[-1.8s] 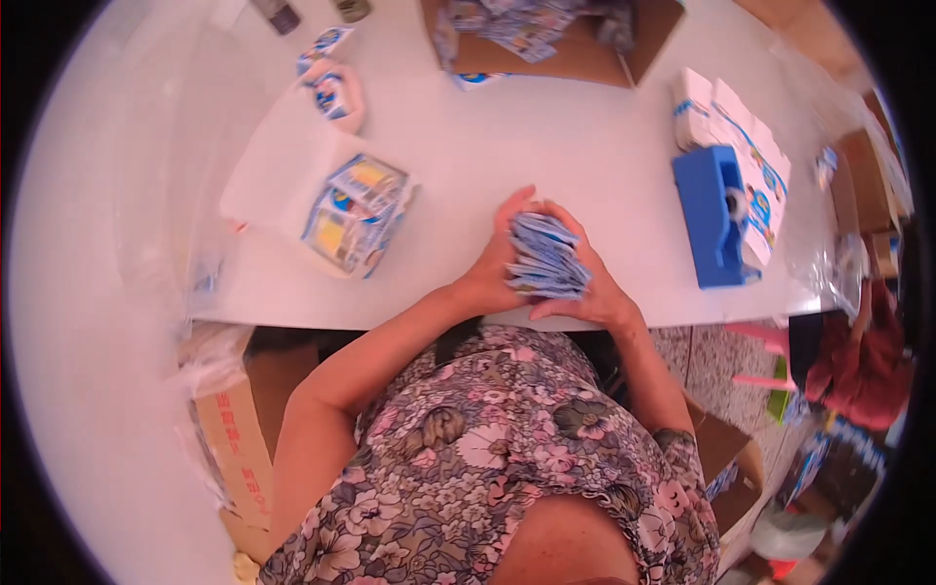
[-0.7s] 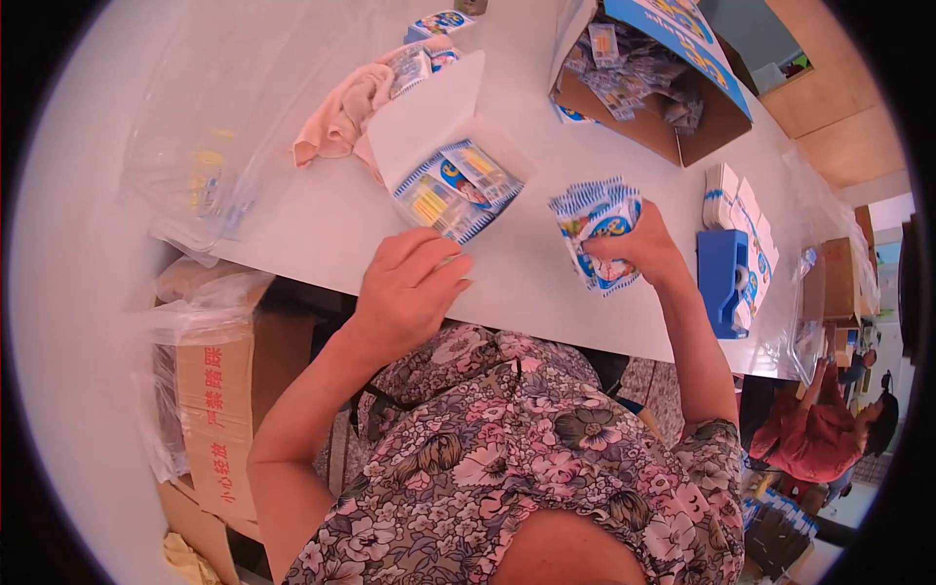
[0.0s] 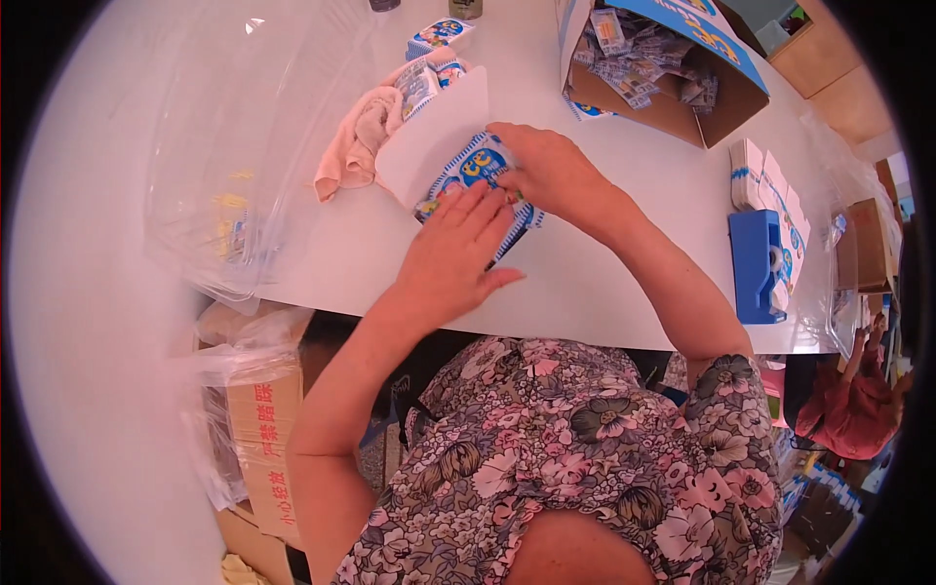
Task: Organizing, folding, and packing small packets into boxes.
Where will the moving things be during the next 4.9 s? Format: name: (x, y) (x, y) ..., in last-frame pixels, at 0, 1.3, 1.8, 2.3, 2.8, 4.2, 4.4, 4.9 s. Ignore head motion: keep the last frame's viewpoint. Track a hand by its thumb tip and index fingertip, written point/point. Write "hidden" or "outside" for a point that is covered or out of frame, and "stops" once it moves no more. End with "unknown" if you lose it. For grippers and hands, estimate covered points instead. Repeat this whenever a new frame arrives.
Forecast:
white-and-blue candy box: (471, 197) (475, 192) (469, 201) (466, 200) (472, 193) (479, 208) (483, 202) (488, 221)
left hand: (511, 274)/(510, 207) (493, 255)/(489, 211) (480, 251)/(473, 213) (465, 249)/(464, 212) (537, 256)/(497, 172) (524, 263)/(529, 190) (516, 259)/(537, 197) (510, 335)/(538, 308)
right hand: (506, 180)/(494, 129) (513, 177)/(498, 157) (509, 181)/(485, 179) (484, 235)/(467, 185) (533, 199)/(522, 164) (548, 108)/(517, 107) (473, 69)/(441, 106) (477, 216)/(437, 201)

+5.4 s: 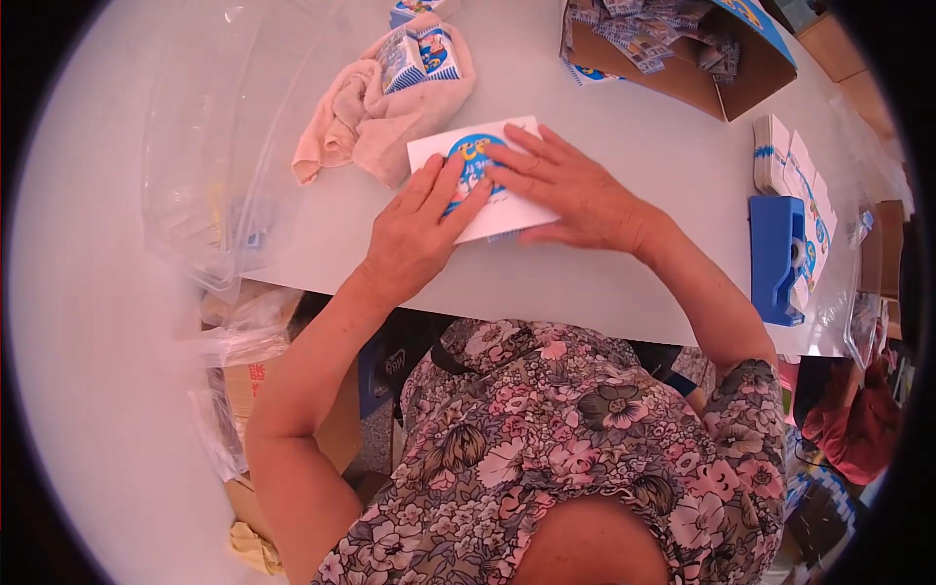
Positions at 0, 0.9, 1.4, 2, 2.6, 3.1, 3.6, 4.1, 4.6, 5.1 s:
white-and-blue candy box: (480, 178) (494, 154) (495, 147) (492, 151) (488, 144) (481, 147) (501, 155) (512, 157) (532, 156) (619, 159)
left hand: (453, 221)/(482, 182) (481, 193)/(486, 154) (463, 189)/(477, 156) (469, 201)/(475, 165) (459, 198)/(457, 179) (456, 217)/(457, 190) (475, 225)/(477, 206) (511, 221)/(488, 215) (540, 221)/(534, 162) (601, 196)/(627, 135)
right hand: (523, 247)/(487, 169) (530, 169)/(514, 125) (543, 171)/(513, 138) (537, 192)/(511, 137) (538, 185)/(517, 151) (531, 186)/(522, 151) (557, 201)/(545, 166) (567, 206)/(556, 174) (555, 211)/(541, 181) (752, 251)/(768, 243)

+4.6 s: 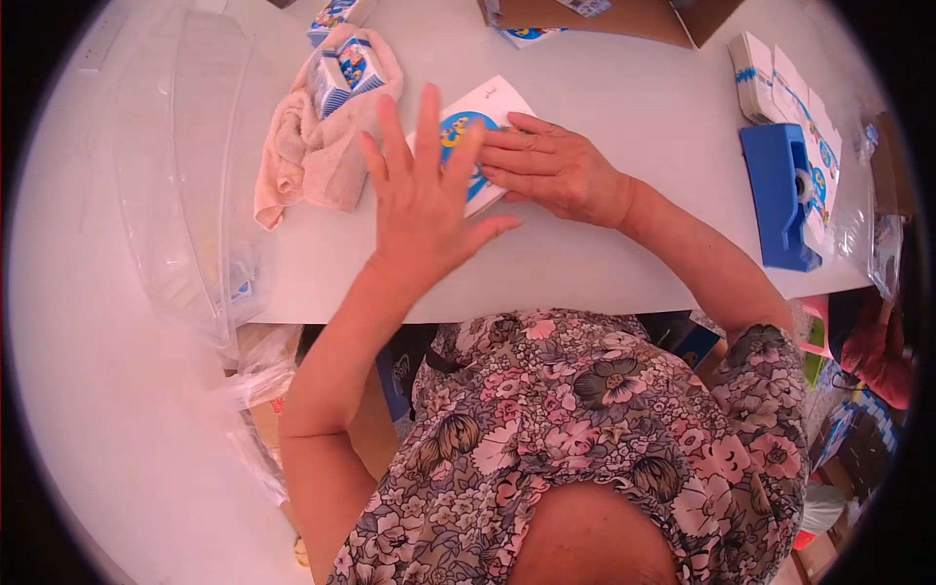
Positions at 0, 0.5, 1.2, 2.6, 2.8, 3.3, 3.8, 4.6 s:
white-and-blue candy box: (468, 146) (587, 122) (765, 187) (755, 183) (759, 223) (742, 331) (694, 400) (623, 369)
left hand: (496, 211)/(469, 153) (561, 164)/(570, 91) (713, 205)/(739, 156) (694, 210)/(726, 139) (681, 229)/(722, 161) (690, 316)/(762, 291) (676, 320)/(725, 315) (670, 321)/(712, 308)
right hand: (510, 195)/(483, 171) (745, 190)/(762, 178) (809, 244)/(799, 238) (712, 220)/(726, 239) (724, 232)/(745, 219) (694, 333)/(728, 265) (667, 402)/(702, 402) (602, 366)/(631, 369)

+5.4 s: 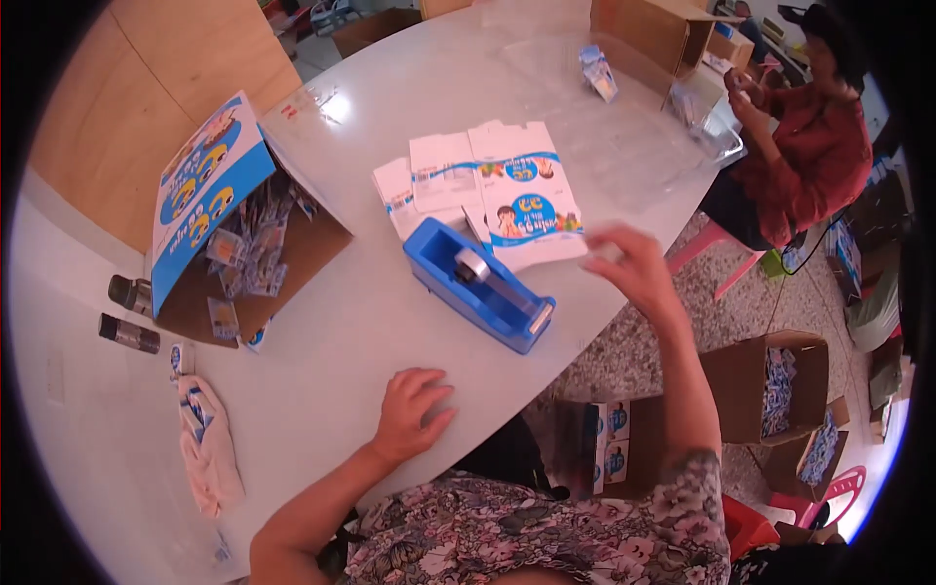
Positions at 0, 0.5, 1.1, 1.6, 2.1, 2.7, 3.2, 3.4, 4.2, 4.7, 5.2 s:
white-and-blue candy box: (505, 187) (514, 189) (285, 307) (292, 445) (295, 441) (323, 442) (307, 437) (314, 430) (313, 453) (308, 448) (325, 443)
left hand: (451, 414)/(454, 392) (460, 421)/(459, 397) (354, 411)/(248, 400) (346, 501)/(268, 452) (336, 477)/(257, 446) (352, 482)/(305, 447) (344, 492)/(302, 451) (343, 483)/(276, 452) (334, 488)/(297, 456) (294, 474)/(285, 453) (308, 475)/(290, 455)
right hand: (594, 266)/(598, 243) (530, 188)/(519, 122) (397, 345)/(375, 329) (305, 527)/(295, 526) (307, 489)/(313, 477) (321, 469)/(327, 458) (335, 492)/(316, 474) (348, 488)/(338, 466) (336, 457)/(308, 422) (340, 432)/(297, 403) (344, 435)/(321, 419)

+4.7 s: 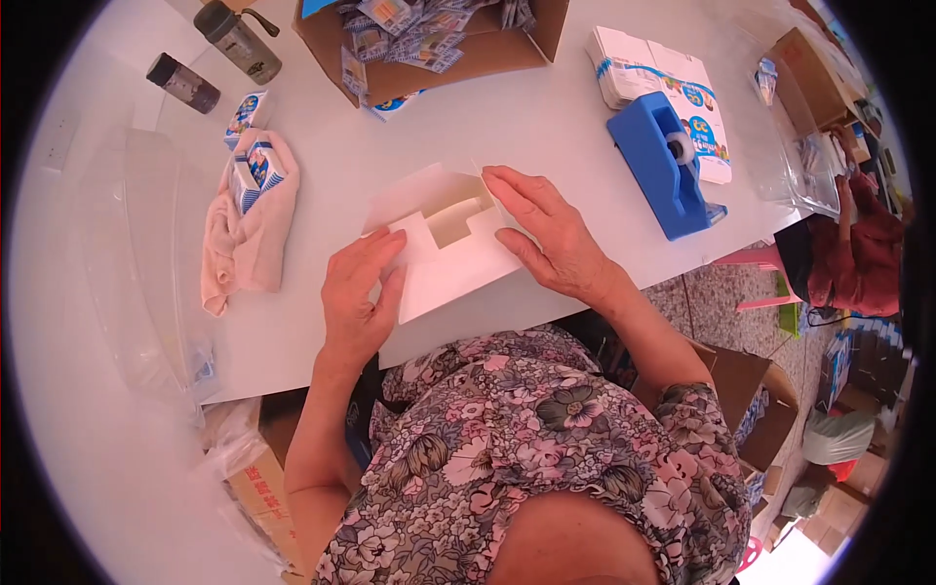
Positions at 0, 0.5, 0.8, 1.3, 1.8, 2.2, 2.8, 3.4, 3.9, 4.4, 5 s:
white-and-blue candy box: (446, 241) (450, 247) (443, 258) (473, 259) (469, 301) (316, 250) (319, 163) (314, 158) (310, 231) stops
loose heap of candy packets: (409, 32) (409, 32) (409, 32) (409, 32) (409, 32) (409, 32) (409, 32) (457, 59) (491, 112) (498, 117) (498, 117)
small bunch of candy packets: hidden hidden hidden hidden hidden hidden hidden hidden (461, 235) (483, 277) (466, 283)
left hand: (391, 273)/(399, 241) (403, 280)/(400, 247) (409, 272)/(398, 222) (440, 260)/(432, 200) (452, 331)/(424, 259) (349, 323)/(355, 305) (390, 238)/(297, 206) (392, 206)/(367, 173) (329, 303)/(333, 279) (466, 299)/(449, 250) (470, 301)/(444, 248)
right hand: (507, 233)/(488, 178) (480, 243)/(467, 215) (473, 253)/(464, 218) (484, 233)/(480, 198) (492, 282)/(453, 215) (418, 244)/(370, 223) (365, 112)/(366, 95) (433, 50)/(421, 30) (515, 172)/(502, 153) (491, 287)/(500, 248) (485, 298)/(489, 275)

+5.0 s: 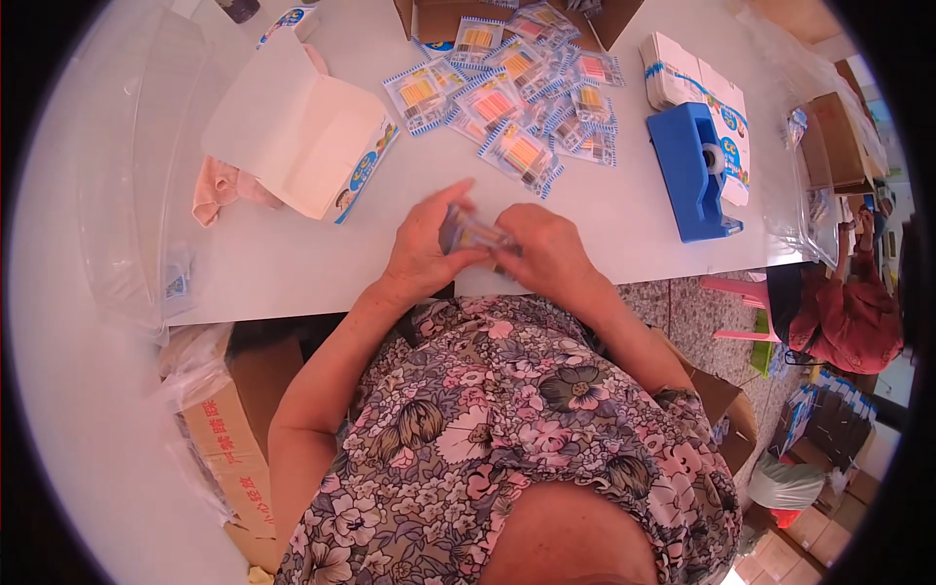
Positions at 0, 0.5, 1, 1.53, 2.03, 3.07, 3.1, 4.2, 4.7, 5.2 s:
small bunch of candy packets: (477, 234) (497, 257) (482, 255) (493, 267) (491, 267) (486, 233) (488, 235) (487, 232) (485, 232) (479, 233)
striped-edge candy packet: (521, 155) (471, 201) (478, 240) hidden hidden hidden hidden hidden hidden hidden
striped-edge candy packet: (490, 102) (490, 102) (459, 180) (490, 239) hidden hidden hidden hidden hidden hidden
striped-edge candy packet: hidden hidden (488, 103) (488, 100) (487, 228) hidden hidden hidden hidden hidden
striped-edge candy packet: (417, 95) (417, 95) (417, 95) (417, 95) (417, 95) (417, 95) (417, 95) (495, 196) stops
left hand: (479, 251)/(466, 191) (478, 242)/(467, 230) (459, 257)/(450, 242) (472, 260)/(468, 230) (470, 257)/(458, 234) (469, 245)/(463, 210) (470, 247)/(465, 213) (473, 246)/(465, 202) stops
right hand: (496, 251)/(505, 228) (516, 210)/(516, 197) (472, 194)/(482, 168) (499, 125)/(508, 106) (521, 244)/(498, 217) (467, 126)/(458, 107) (448, 122)/(444, 104) (529, 264)/(539, 235) (532, 254)/(530, 242) (520, 252)/(516, 230)

